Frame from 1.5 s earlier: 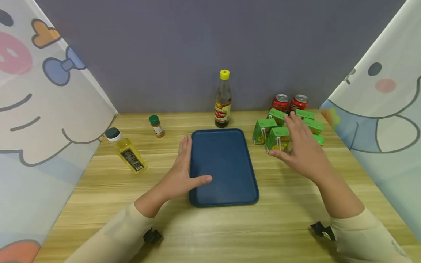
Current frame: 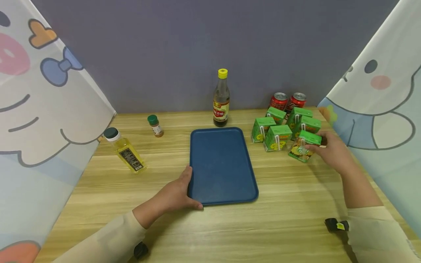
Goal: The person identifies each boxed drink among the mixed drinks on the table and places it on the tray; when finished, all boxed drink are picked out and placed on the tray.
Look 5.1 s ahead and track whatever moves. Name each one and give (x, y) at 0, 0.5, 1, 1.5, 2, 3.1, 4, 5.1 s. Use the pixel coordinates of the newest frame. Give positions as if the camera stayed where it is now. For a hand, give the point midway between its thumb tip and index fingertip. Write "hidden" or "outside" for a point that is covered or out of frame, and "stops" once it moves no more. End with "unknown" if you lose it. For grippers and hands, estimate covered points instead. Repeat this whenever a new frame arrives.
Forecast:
green drink carton with fruit picture: (305, 146) (297, 146) (266, 137) (225, 129) (214, 131) stops
green drink carton with straw: (278, 138) (278, 138) (278, 138) (278, 138) (278, 138) (278, 138) (278, 139) (249, 126)
right hand: (315, 141) (307, 139) (274, 128) (228, 121) (215, 122) (272, 98) (283, 130) (253, 116)

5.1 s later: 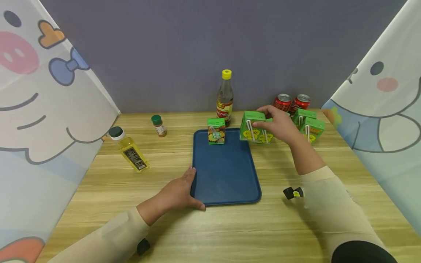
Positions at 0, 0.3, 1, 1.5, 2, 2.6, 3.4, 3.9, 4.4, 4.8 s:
green drink carton with straw: (252, 126) (239, 127) (230, 130) (239, 130) stops
green drink carton with straw: (266, 136) (266, 136) (266, 136) (266, 136) (266, 136) (266, 136) (268, 133) (265, 127) (236, 140) (215, 150)
right hand: (256, 117) (241, 119) (230, 122) (239, 122) (246, 112) (274, 116) (272, 125) (270, 119) (238, 132) (215, 143)

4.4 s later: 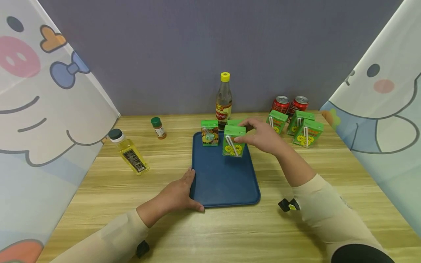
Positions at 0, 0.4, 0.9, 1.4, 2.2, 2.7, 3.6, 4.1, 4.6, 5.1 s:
green drink carton with straw: (234, 141) (213, 151) (210, 152) stops
green drink carton with straw: (277, 121) (277, 121) (277, 121) (277, 121) (275, 124) (275, 126) (255, 129) (239, 148) stops
right hand: (236, 133) (214, 145) (210, 146) (238, 114) (283, 111) (282, 118) (259, 122) (241, 143) (239, 145) (269, 122)

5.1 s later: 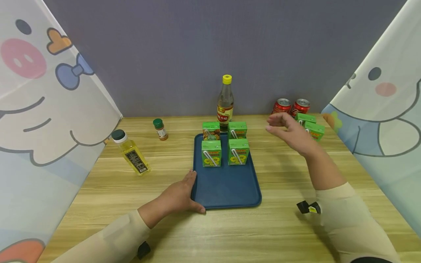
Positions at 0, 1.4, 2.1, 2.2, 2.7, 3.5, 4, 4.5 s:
green drink carton with straw: (316, 131) (309, 137) (286, 128) (283, 128) (256, 141) (217, 178) stops
right hand: (270, 124) (316, 132) (296, 122) (293, 122) (264, 136) (218, 175) (215, 177) (264, 118)

